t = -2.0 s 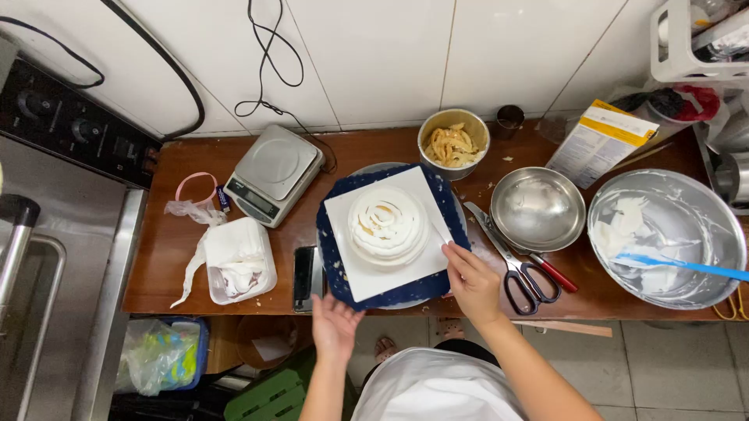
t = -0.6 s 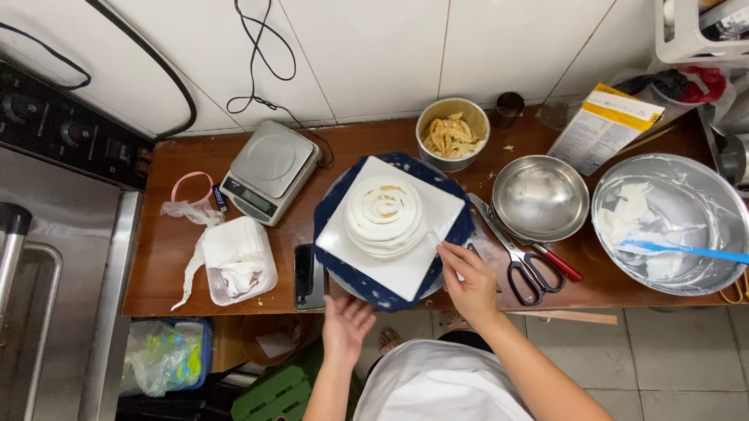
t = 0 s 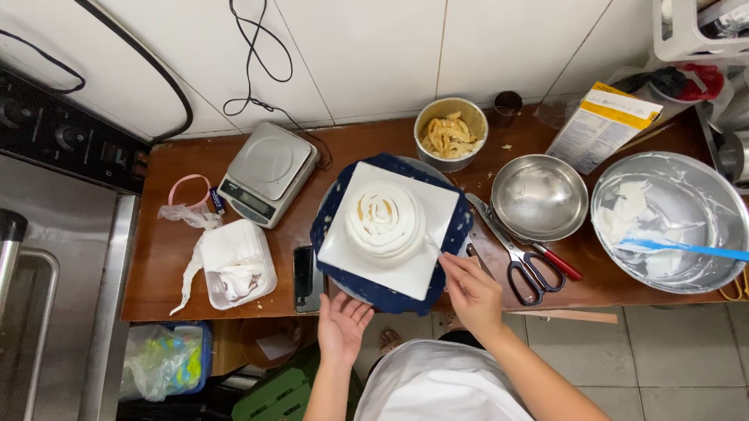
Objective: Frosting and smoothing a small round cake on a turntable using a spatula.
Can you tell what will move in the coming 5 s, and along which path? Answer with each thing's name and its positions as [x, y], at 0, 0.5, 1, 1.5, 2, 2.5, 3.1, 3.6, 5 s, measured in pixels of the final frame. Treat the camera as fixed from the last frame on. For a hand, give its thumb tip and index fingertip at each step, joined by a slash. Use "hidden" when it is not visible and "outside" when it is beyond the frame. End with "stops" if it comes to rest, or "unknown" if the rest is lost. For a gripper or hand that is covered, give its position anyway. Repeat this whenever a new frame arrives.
clear plastic icing scraper: [431, 244] [436, 227] [436, 234] [434, 237] [430, 241] [431, 252] [434, 227] [432, 232] [426, 236]
left hand: [320, 294]/[350, 288] [313, 283]/[329, 288] [311, 290]/[336, 287] [307, 290]/[341, 285] [328, 295]/[368, 292] [317, 291]/[355, 289] [330, 291]/[370, 286] [329, 292]/[372, 289] [344, 298]/[397, 315]
right hand: [448, 276]/[441, 259] [450, 241]/[449, 228] [445, 256]/[446, 244] [443, 261]/[443, 246] [437, 263]/[437, 248] [441, 279]/[440, 262] [454, 252]/[447, 234] [448, 258]/[442, 244] [442, 263]/[435, 248]

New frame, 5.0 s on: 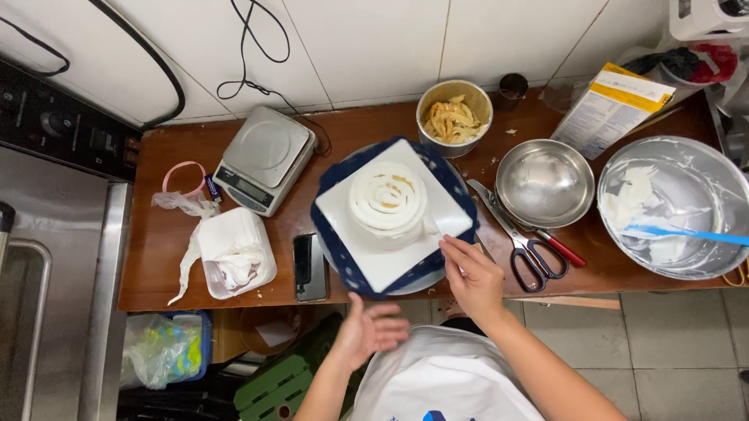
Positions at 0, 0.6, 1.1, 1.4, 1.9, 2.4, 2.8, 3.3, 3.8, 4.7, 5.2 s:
clear plastic icing scraper: [432, 229] [599, 246] [648, 267] [611, 279] [459, 224] [438, 220] [443, 229] [441, 233] [439, 236] [444, 216] [441, 229]
left hand: [347, 292]/[401, 308] [336, 286]/[383, 290] [337, 283]/[390, 284] [326, 284]/[378, 283] [291, 275]/[331, 273] [334, 294]/[382, 292] [322, 287]/[361, 284] [353, 292]/[400, 299] [333, 287]/[374, 287] [331, 285]/[370, 285] [345, 286]/[400, 297]
right hand: [448, 257]/[442, 242] [619, 269]/[627, 265] [641, 289]/[654, 262] [624, 301]/[625, 296] [472, 242]/[474, 231] [449, 233]/[450, 223] [451, 249]/[451, 238] [448, 256]/[449, 244] [445, 258]/[445, 246] [455, 236]/[457, 226] [447, 253]/[450, 242]

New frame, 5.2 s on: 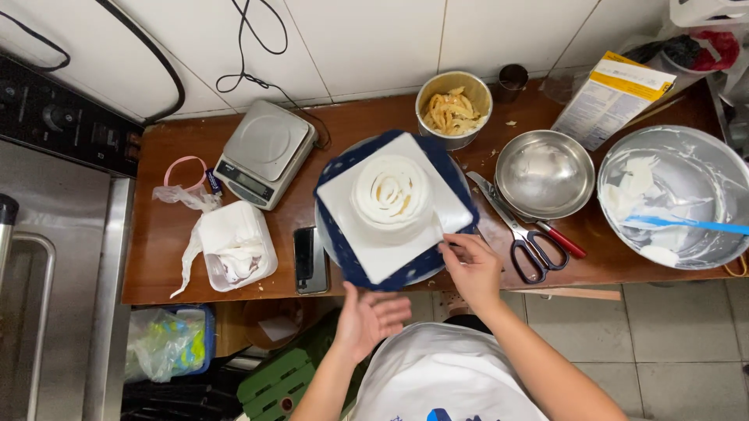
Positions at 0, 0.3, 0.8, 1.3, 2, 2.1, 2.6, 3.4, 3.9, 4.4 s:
clear plastic icing scraper: [437, 226] [438, 225] [432, 229] [439, 230] [450, 215] [443, 207] [435, 219] [433, 232] [442, 209] [440, 224]
left hand: [341, 283]/[396, 293] [314, 277]/[353, 272] [356, 285]/[402, 305] [334, 285]/[378, 289] [290, 264]/[325, 253] [301, 270]/[340, 261] [318, 283]/[358, 275] [316, 280]/[350, 272] [303, 264]/[334, 256] [312, 277]/[355, 272]
right hand: [443, 249]/[445, 238] [443, 248]/[445, 237] [437, 251]/[439, 240] [442, 254]/[445, 242] [471, 217]/[470, 210] [461, 216]/[457, 209] [446, 245]/[445, 232] [441, 261]/[438, 249] [460, 220]/[456, 214] [448, 253]/[447, 241]

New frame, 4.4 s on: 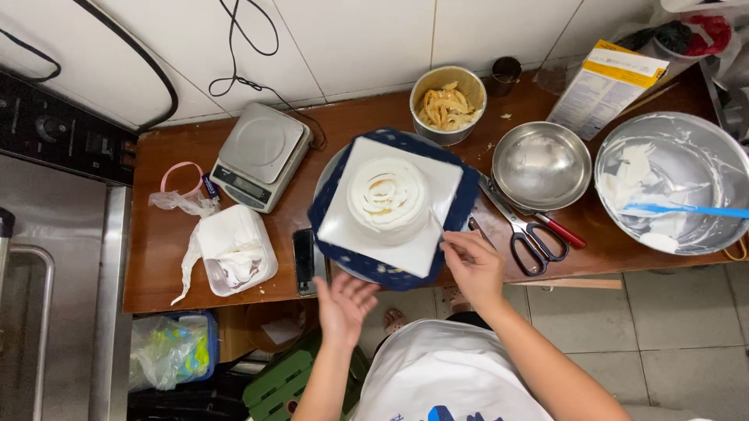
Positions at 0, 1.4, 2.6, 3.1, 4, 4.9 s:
clear plastic icing scraper: [435, 221] [433, 238] [603, 272] [455, 202] [419, 202] [432, 179]
left hand: [310, 280]/[353, 272] [312, 279]/[345, 274] [319, 278]/[358, 286] [303, 274]/[339, 268] [336, 280]/[378, 279] [295, 262]/[343, 259]
right hand: [445, 249]/[444, 237] [439, 261]/[441, 250] [620, 290]/[624, 282] [475, 227]/[471, 217] [437, 227]/[430, 219] [455, 189]/[440, 186]

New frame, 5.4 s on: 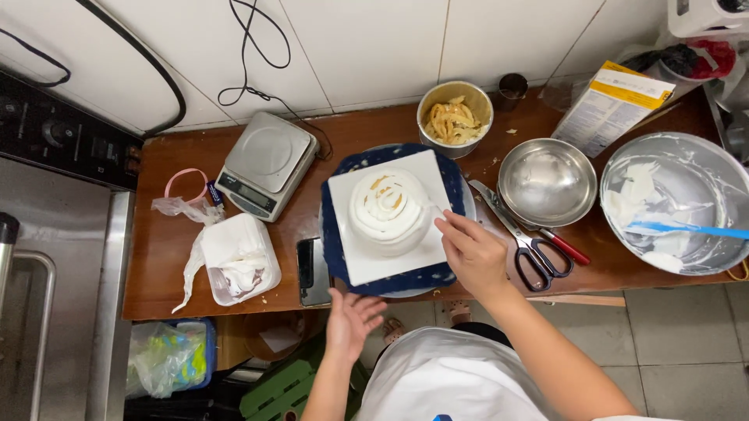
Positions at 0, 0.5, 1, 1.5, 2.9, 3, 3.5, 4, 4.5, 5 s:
clear plastic icing scraper: [432, 210] [434, 216] [438, 218] [436, 219] [435, 224] [436, 223] [429, 225] [457, 257] [671, 268] [658, 276]
left hand: [326, 289]/[366, 289] [333, 288]/[372, 291] [319, 279]/[348, 276] [315, 278]/[352, 272] [347, 290]/[390, 302] [321, 283]/[350, 283] [346, 284]/[376, 288] [328, 281]/[363, 287] [351, 284]/[411, 296] [336, 290]/[399, 297]
right hand: [449, 232]/[440, 221] [450, 245]/[441, 230] [454, 251]/[446, 235] [451, 248]/[444, 233] [452, 254]/[443, 239] [453, 253]/[443, 237] [448, 256]/[439, 239] [479, 271]/[480, 253] [677, 286]/[680, 276] [652, 308]/[665, 276]

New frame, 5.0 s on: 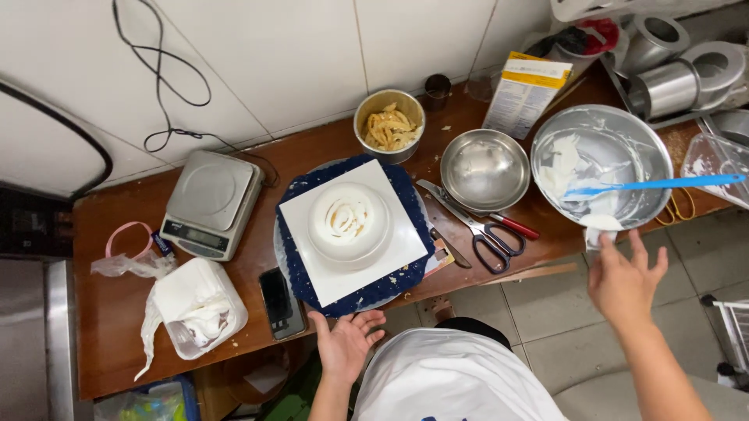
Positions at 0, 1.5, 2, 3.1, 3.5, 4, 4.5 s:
clear plastic icing scraper: [598, 235] [367, 220] [366, 217] [363, 220] [361, 219] [355, 227] [355, 229]
left hand: [305, 313]/[369, 306] [305, 317]/[342, 308] [291, 316]/[323, 301] [307, 308]/[351, 307] [321, 310]/[366, 314] [290, 317]/[321, 302] [291, 313]/[322, 296]
right hand: [599, 266]/[603, 234] [391, 231]/[377, 230] [389, 232]/[376, 230] [386, 233]/[375, 230] [382, 236]/[370, 229] [378, 246]/[362, 237] [375, 251]/[361, 240]

